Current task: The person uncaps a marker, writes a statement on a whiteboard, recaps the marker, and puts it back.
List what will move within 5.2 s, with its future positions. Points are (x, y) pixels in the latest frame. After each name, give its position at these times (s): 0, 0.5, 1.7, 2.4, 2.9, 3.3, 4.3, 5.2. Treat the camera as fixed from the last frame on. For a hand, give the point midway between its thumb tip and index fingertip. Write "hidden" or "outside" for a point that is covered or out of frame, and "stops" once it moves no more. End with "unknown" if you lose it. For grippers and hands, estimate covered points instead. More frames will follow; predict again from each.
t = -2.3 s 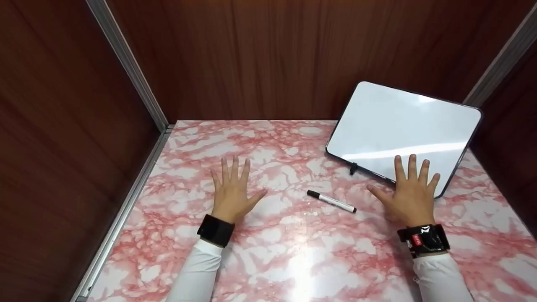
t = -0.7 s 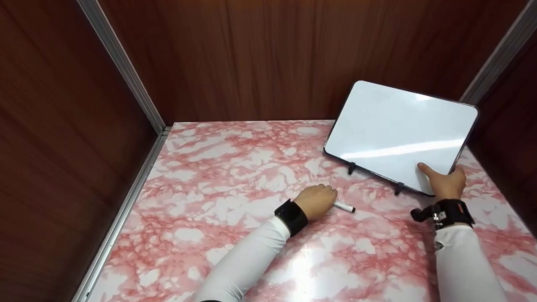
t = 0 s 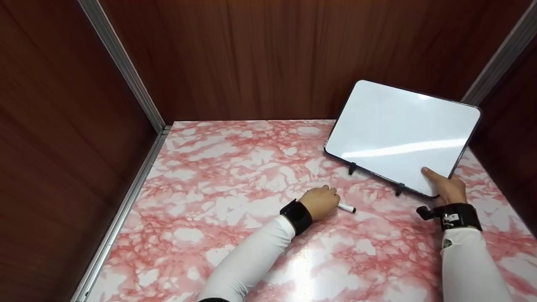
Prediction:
black-framed whiteboard: (404, 136) (404, 137) (382, 141) (344, 154) (330, 168) (327, 173) stops
white marker pen: (342, 206) (340, 202) (287, 176) (309, 200) (318, 216) (322, 222) (327, 220) (321, 220)
left hand: (336, 200) (332, 198) (285, 179) (309, 201) (315, 219) (317, 224) (324, 221) (317, 219)
right hand: (442, 172) (429, 172) (407, 173) (379, 182) (372, 192) (372, 197) (341, 194) (325, 224)

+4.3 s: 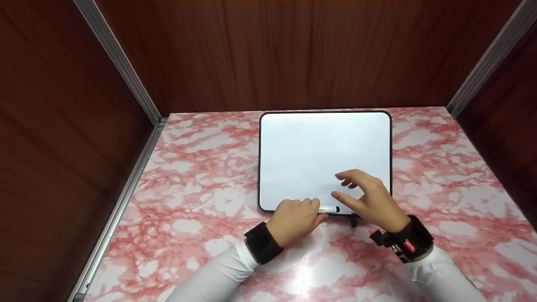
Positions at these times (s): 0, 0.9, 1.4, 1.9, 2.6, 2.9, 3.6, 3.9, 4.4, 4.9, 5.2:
white marker pen: (325, 209) (318, 209) (320, 203) (326, 206) (321, 210) (323, 215) (323, 220) (336, 213) (346, 210) (344, 214) (344, 214)
black marker cap: hidden hidden (300, 202) (305, 206) (315, 209) (314, 215) (313, 219) (293, 207) (254, 181) (225, 167) (216, 172)
left hand: (322, 210) (315, 209) (304, 204) (306, 207) (315, 210) (314, 216) (312, 221) (295, 209) (257, 184) (229, 168) (222, 171)
right hand: (339, 183) (323, 213) (333, 208) (337, 210) (324, 210) (328, 217) (328, 223) (342, 217) (350, 215) stops

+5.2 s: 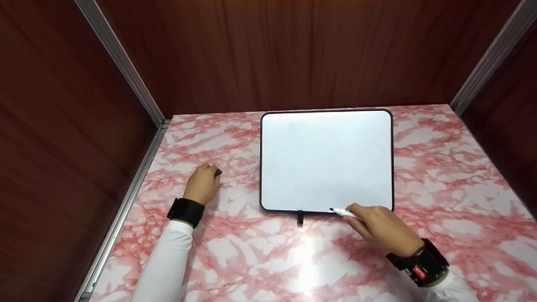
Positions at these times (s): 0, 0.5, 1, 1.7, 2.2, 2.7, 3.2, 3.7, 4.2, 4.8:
white marker pen: (346, 213) (344, 214) (344, 215) (342, 207) (344, 198) (349, 209) (348, 203) (347, 196) (321, 179) (298, 163)
black marker cap: (218, 172) (223, 181) (223, 184) stops
left hand: (224, 172) (227, 181) (227, 184) (237, 174) (261, 173) (269, 176) (272, 180) stops
right hand: (349, 216) (346, 217) (345, 217) (346, 204) (345, 207) (346, 204) (344, 201) (334, 189) (312, 172) (292, 156)

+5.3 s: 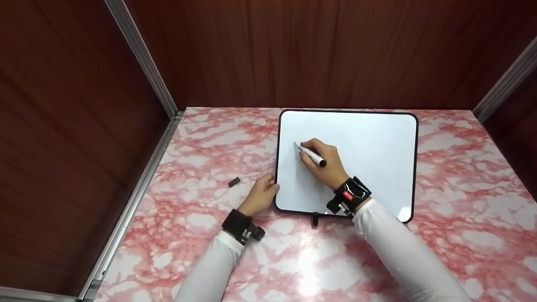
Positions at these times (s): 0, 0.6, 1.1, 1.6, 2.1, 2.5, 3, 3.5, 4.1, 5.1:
white marker pen: (310, 154) (308, 153) (306, 159) (303, 168) (306, 161) (307, 161) (314, 160) (317, 157) (316, 158) (313, 170)
right hand: (304, 147) (302, 145) (300, 152) (297, 162) (300, 153) (301, 153) (308, 153) (311, 149) (310, 149) (308, 163)

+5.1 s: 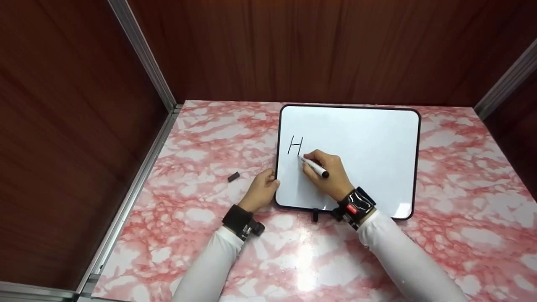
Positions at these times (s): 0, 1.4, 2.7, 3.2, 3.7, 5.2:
white marker pen: (314, 166) (325, 162) (319, 159) (320, 165) (327, 164) (333, 153)
right hand: (308, 159) (319, 154) (313, 152) (314, 158) (321, 157) (327, 145)

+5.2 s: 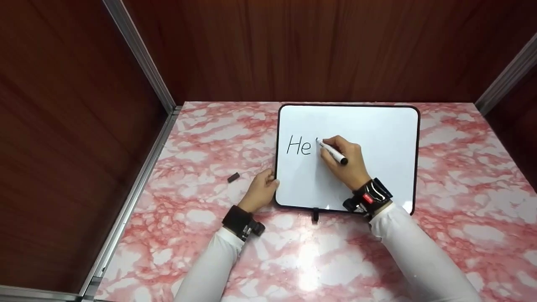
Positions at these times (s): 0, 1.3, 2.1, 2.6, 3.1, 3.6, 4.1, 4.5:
white marker pen: (332, 152) (333, 162) (343, 152) (341, 151) (339, 158) (340, 164) (345, 163) (347, 163)
right hand: (326, 144) (328, 156) (336, 143) (336, 142) (334, 150) (334, 157) (338, 157) (340, 155)

